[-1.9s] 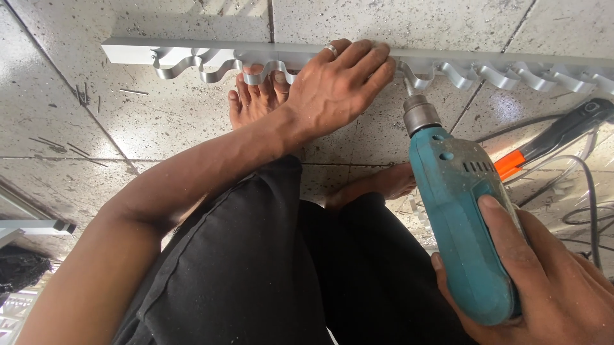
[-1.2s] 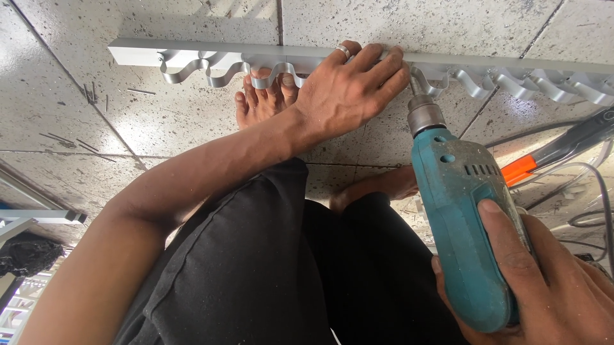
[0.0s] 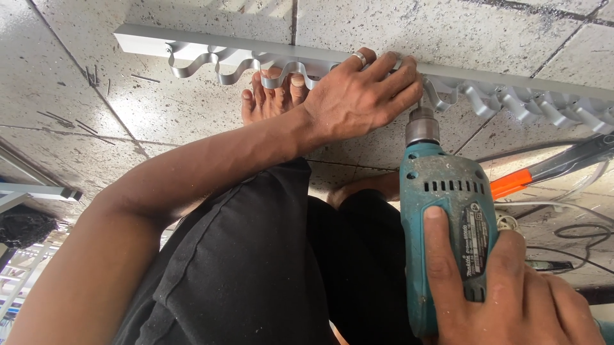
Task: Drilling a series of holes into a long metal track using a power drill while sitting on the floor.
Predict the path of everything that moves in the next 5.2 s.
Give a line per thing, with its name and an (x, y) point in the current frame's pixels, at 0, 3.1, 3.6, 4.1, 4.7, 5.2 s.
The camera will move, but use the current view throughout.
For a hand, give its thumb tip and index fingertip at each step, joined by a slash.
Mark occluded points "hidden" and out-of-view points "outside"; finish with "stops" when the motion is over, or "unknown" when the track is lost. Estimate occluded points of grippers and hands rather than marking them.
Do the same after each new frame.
teal power drill: (445, 220) outside (564, 197) (480, 251) (451, 217) (448, 217)
long silver metal track with wavy strip: (395, 73) (420, 77) (413, 82) (412, 76) (404, 76) (398, 78)
left hand: (396, 84)/(411, 76) (410, 89)/(420, 82) (404, 87)/(418, 78) (354, 81)/(371, 58) (364, 87)/(389, 65) (373, 85)/(386, 69)
right hand: (487, 248)/(434, 208) (607, 240)/(596, 205) unknown

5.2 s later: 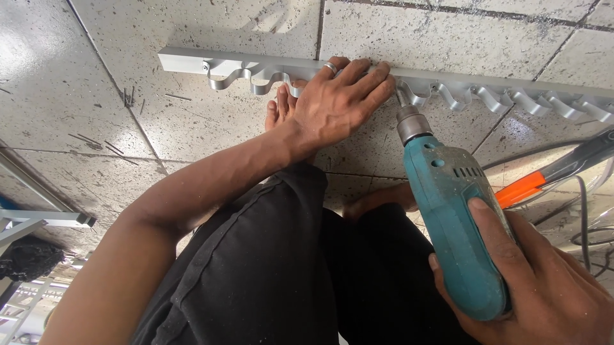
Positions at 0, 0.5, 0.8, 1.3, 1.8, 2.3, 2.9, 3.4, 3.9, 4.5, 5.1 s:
teal power drill: (455, 209) (445, 204) (429, 203) (427, 202) (427, 191) (444, 256) (432, 247) (443, 220) (445, 211) (436, 204) (419, 202)
long silver metal track with wavy strip: (399, 84) (395, 81) (393, 79) (391, 80) (391, 81) (398, 87) (414, 85) (408, 85) (404, 88) stops
left hand: (376, 92)/(387, 77) (371, 90)/(388, 75) (371, 90)/(385, 76) (372, 89)/(385, 75) (370, 88)/(387, 76) (374, 87)/(386, 76) (395, 97)/(406, 73) (370, 95)/(385, 78) (372, 92)/(385, 81) (370, 93)/(384, 79) (368, 94)/(385, 80)
right hand: (457, 283)/(482, 203) (458, 275)/(459, 199) (468, 234)/(424, 188) (461, 222)/(413, 186) (462, 223)/(423, 174) (484, 298)/(454, 248) (483, 303)/(443, 239) (459, 310)/(458, 223) (458, 297)/(460, 210) (422, 272)/(438, 196) (441, 232)/(402, 190)

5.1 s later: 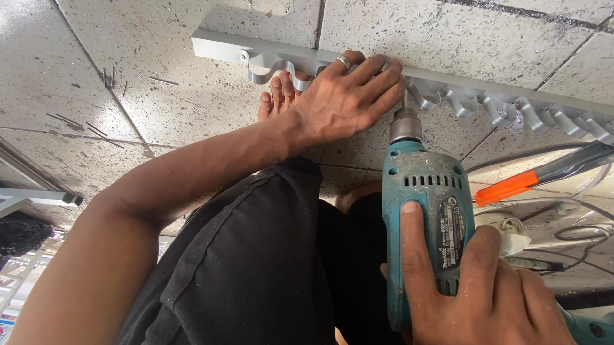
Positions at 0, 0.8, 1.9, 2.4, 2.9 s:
teal power drill: (428, 213) (441, 215) stops
right hand: (447, 245)/(412, 201) (414, 292)/(445, 210) (412, 277)/(439, 203) (415, 273)/(450, 200) (415, 274)/(446, 202)

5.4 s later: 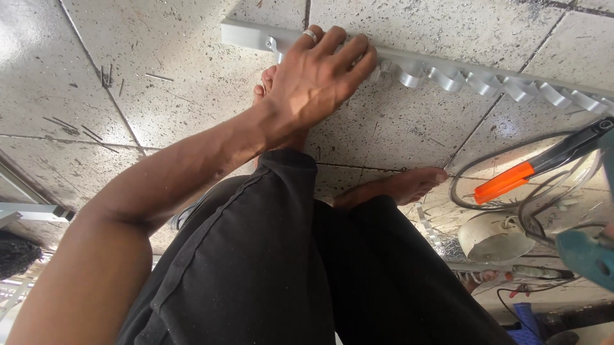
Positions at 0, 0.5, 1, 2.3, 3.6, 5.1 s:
teal power drill: hidden (470, 229) (453, 205) (436, 194) (424, 191) (430, 177)
left hand: (360, 55)/(364, 50) (357, 71)/(380, 55) (365, 77)/(384, 60) stops

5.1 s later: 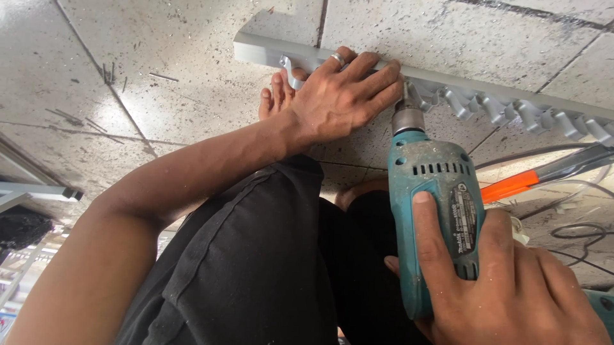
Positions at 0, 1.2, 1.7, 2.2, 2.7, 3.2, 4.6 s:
teal power drill: (435, 203) (426, 239) (419, 218) (416, 209) (417, 207) (405, 208) (390, 210)
long silver metal track with wavy strip: (430, 89) (454, 96) (438, 87) (432, 86) stops
left hand: (377, 89)/(392, 79) (348, 72)/(353, 53) (347, 72)/(360, 66) (349, 75)/(360, 68) (347, 76)/(359, 69) (347, 77)/(359, 66) (348, 83)/(362, 69)
right hand: (407, 259)/(427, 194) (414, 317)/(435, 240) (405, 297)/(427, 218) (403, 291)/(425, 208) (401, 290)/(424, 205) (385, 270)/(400, 201) (400, 240)/(383, 196)

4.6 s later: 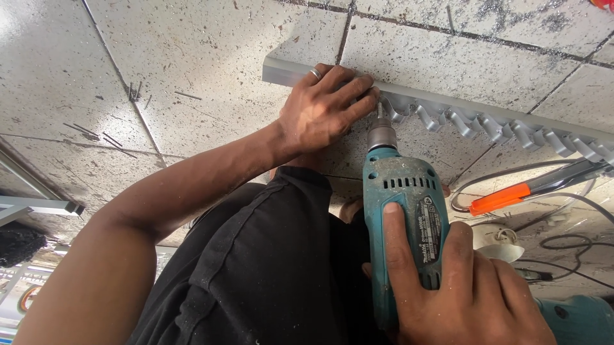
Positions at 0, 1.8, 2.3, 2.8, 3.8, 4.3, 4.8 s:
teal power drill: (405, 217) (606, 236) outside (477, 236) (398, 212) (390, 209) (374, 213)
long silver metal track with wavy strip: (434, 108) (458, 117) (450, 120) (462, 121) (444, 110) stops
left hand: (361, 103)/(375, 91) (344, 96)/(359, 82) (343, 94)/(338, 84) (335, 93)/(332, 84) (339, 97)/(339, 80) (338, 101)/(339, 82) (341, 102)/(339, 81)
right hand: (414, 245)/(398, 202) outside/(589, 246) outside (503, 333)/(528, 269) (384, 288)/(408, 216) (371, 277)/(395, 210) (397, 252)/(373, 206)

